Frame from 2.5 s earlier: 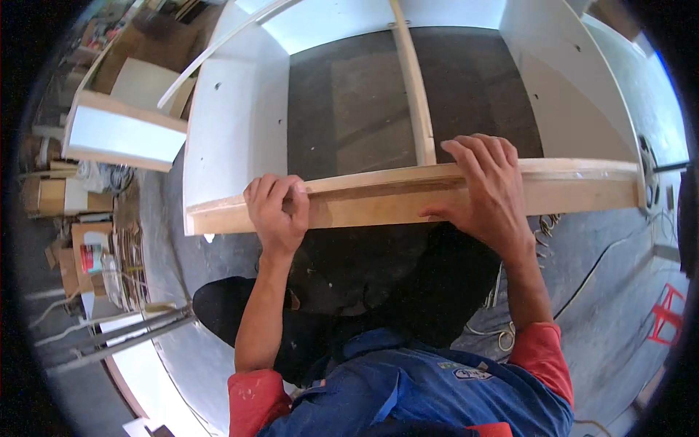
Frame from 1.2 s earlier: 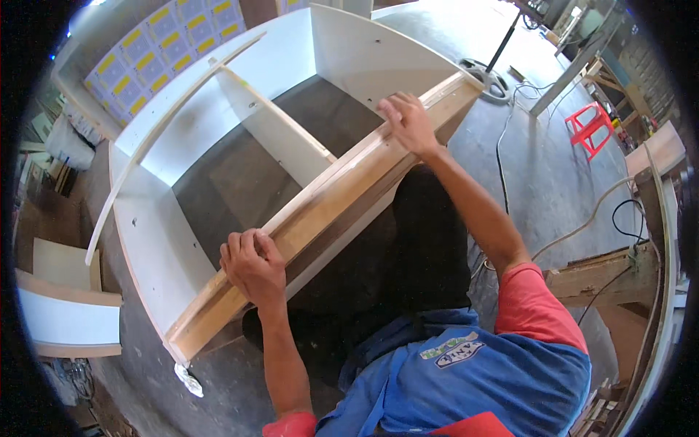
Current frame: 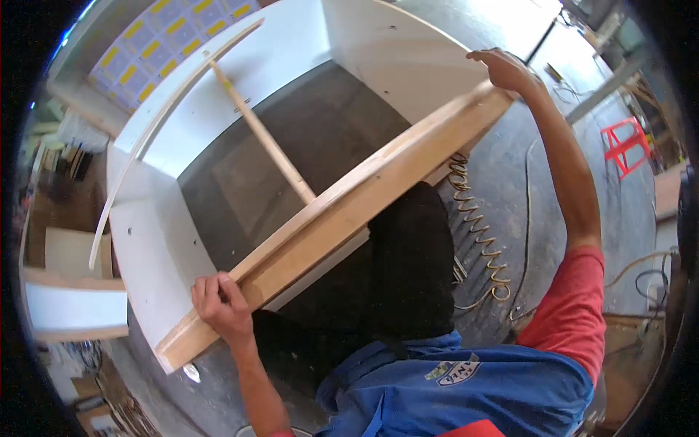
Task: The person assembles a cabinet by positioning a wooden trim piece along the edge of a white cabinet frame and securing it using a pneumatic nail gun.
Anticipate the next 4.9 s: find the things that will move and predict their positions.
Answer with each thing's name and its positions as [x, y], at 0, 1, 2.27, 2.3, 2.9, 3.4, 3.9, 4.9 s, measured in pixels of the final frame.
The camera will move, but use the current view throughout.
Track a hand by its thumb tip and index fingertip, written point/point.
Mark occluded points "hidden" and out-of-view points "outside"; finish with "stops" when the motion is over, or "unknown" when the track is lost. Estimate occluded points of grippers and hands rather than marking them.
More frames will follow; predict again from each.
long thin wooden trim strip: [317, 205] [307, 216] [295, 226] [294, 226] [294, 230] [308, 214] [309, 217] [313, 204]
left hand: [223, 274]/[228, 278] [255, 251]/[254, 246] [213, 307]/[206, 298] [211, 307]/[204, 298] [208, 311]/[198, 302] [240, 271]/[238, 265] [246, 267]/[247, 260] [238, 269]/[240, 262]
right hand: [490, 70]/[470, 60] [346, 184]/[346, 179] [342, 187]/[340, 182] [342, 187]/[341, 182] [343, 188]/[345, 180] [342, 183]/[344, 177] [341, 188]/[342, 184] [467, 156]/[466, 147]

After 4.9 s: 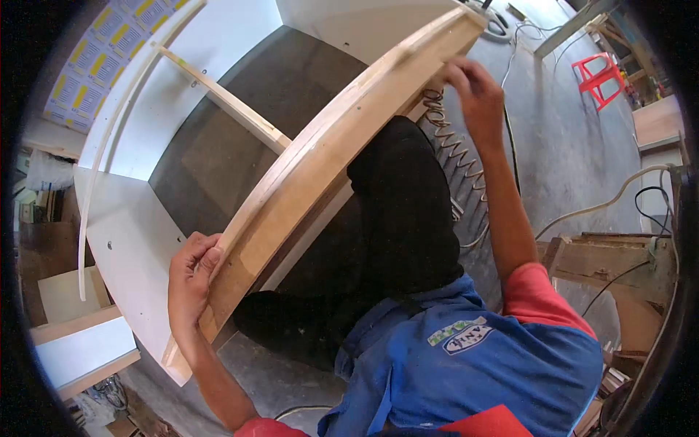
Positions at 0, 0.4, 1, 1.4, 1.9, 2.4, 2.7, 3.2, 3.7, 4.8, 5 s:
long thin wooden trim strip: [289, 155] [291, 159] [295, 146] [292, 151] [289, 163] [269, 179] [247, 211] [244, 217] [246, 219] [250, 216] [252, 200]
red pneumatic nail gun: [457, 210] [457, 210] [457, 210] [478, 186] [511, 146] [287, 174] [225, 211] [218, 209] [227, 191] [226, 198] [241, 168]
left hand: [221, 247]/[222, 239] [220, 251]/[224, 238] [218, 246]/[222, 237] [217, 246]/[222, 235] [233, 235]/[236, 221] [234, 228]/[238, 214] [236, 226]/[241, 214] [234, 230]/[239, 218] [235, 231]/[241, 220] [234, 232]/[238, 219] [227, 233]/[232, 223]
right hand: [447, 78]/[443, 70] [438, 207]/[442, 196] [433, 224]/[438, 213] [430, 219]/[433, 208] [507, 161]/[509, 154] [393, 153]/[366, 116] [306, 183]/[287, 174] [306, 180]/[275, 152] [325, 171]/[290, 110] [304, 173]/[277, 150] [327, 166]/[309, 137]

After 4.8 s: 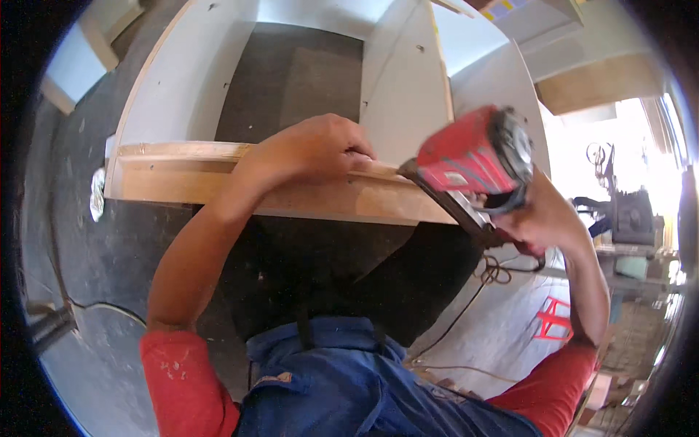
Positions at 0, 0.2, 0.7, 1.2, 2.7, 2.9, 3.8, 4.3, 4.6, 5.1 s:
long thin wooden trim strip: [388, 172] [403, 168] [450, 182] stops
red pneumatic nail gun: [472, 175] [482, 174] [529, 297] [491, 303] [525, 291] [534, 274] [522, 216] [514, 204] [513, 200] [518, 196]
left hand: [365, 164]/[368, 158] [360, 156]/[360, 154] [423, 178]/[418, 165] [430, 173]/[424, 168] [430, 174]/[425, 171] [433, 176]/[427, 174] stops
right hand: [493, 217]/[485, 185] [500, 226]/[500, 202] [519, 309]/[517, 314] [484, 308]/[483, 311] [515, 301]/[519, 301] [521, 297]/[528, 288] [526, 251]/[532, 222] [519, 244]/[520, 217] [519, 238]/[523, 200] [525, 237]/[523, 205]

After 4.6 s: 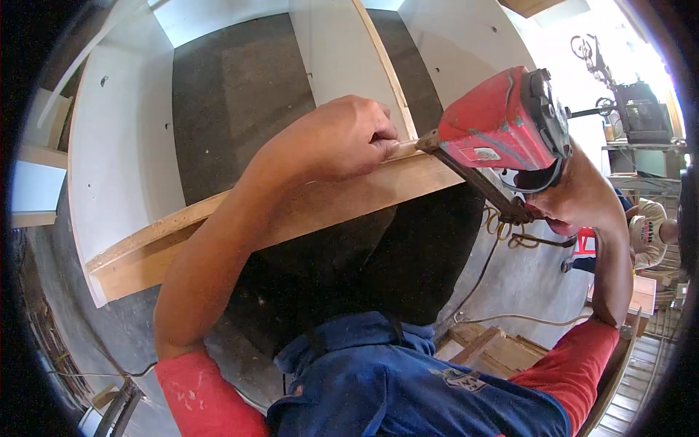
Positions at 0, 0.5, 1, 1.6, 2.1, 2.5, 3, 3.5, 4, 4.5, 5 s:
red pneumatic nail gun: [502, 144] [509, 138] [540, 155] [465, 242] [440, 268] [457, 280] stops
left hand: [393, 150]/[386, 143] [392, 147]/[386, 144] [385, 143]/[385, 138] [396, 145]/[397, 136] [389, 198]/[390, 127] [379, 189]/[391, 135] [385, 188]/[395, 144] [390, 151]/[383, 140] [387, 142]/[380, 134] [389, 142]/[391, 135] [385, 144]/[393, 127]
right hand: [522, 192]/[516, 138] [529, 191]/[518, 145] [541, 214]/[541, 179] [464, 264]/[465, 254] [442, 238]/[458, 226] [426, 182]/[440, 123] [424, 182]/[431, 134] [431, 126]/[440, 56] [418, 73]/[419, 60] [437, 129]/[437, 130] [462, 128]/[461, 128]

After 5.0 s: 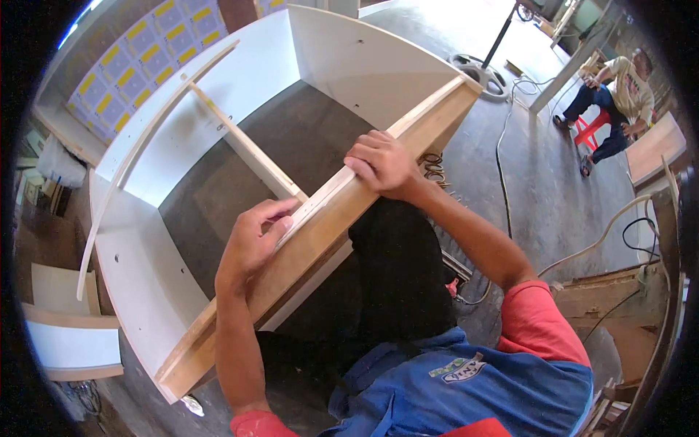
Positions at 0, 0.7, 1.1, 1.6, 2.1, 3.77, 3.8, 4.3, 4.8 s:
long thin wooden trim strip: [310, 205] [342, 176] [344, 175] [314, 204] [316, 204] [333, 229] [333, 230] [317, 204] [325, 198]
left hand: [292, 221]/[296, 204] [358, 211]/[339, 167] [359, 209]/[339, 162] [373, 188]/[359, 161] [378, 188]/[360, 161] [320, 267]/[300, 238] [322, 271]/[300, 238] [334, 248]/[304, 209] [340, 239]/[310, 201]
right hand: [350, 163]/[354, 162] [350, 158]/[354, 159] [352, 159]/[355, 159] [366, 144]/[360, 137] [369, 143]/[361, 134] [367, 162]/[371, 165] [366, 163]/[369, 165] [355, 154]/[362, 157] [360, 154]/[362, 155]

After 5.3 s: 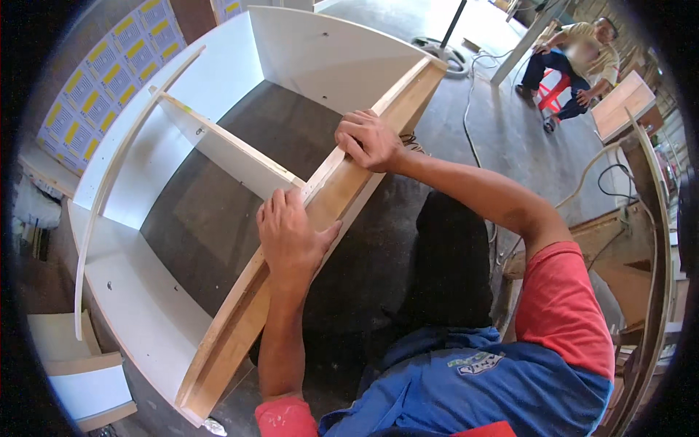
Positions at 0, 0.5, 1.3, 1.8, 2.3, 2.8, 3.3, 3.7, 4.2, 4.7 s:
long thin wooden trim strip: [310, 190] [307, 193] [321, 180] [300, 197] [296, 205] [320, 167] [320, 161] [297, 198] [301, 192] [282, 211]
red pneumatic nail gun: [452, 241] [452, 241] [452, 241] [452, 241] [452, 241] [452, 241] [452, 241] [459, 186] [460, 66] [376, 82]
left hand: [331, 223]/[297, 190] [353, 199]/[321, 162] [345, 200]/[320, 170] [358, 180]/[333, 153] [348, 167]/[331, 156] [319, 160]/[314, 170] [321, 155]/[315, 163] [330, 157]/[324, 157] [334, 150]/[327, 146] [335, 147]/[330, 144]
right hand: [343, 139]/[348, 142] [333, 168]/[328, 153] [338, 175]/[326, 158] [343, 132]/[348, 130] [340, 133]/[341, 127] [420, 107]/[417, 101] [448, 232]/[449, 232] [459, 196]/[457, 195] [478, 92]/[470, 83] [419, 101]/[405, 99]

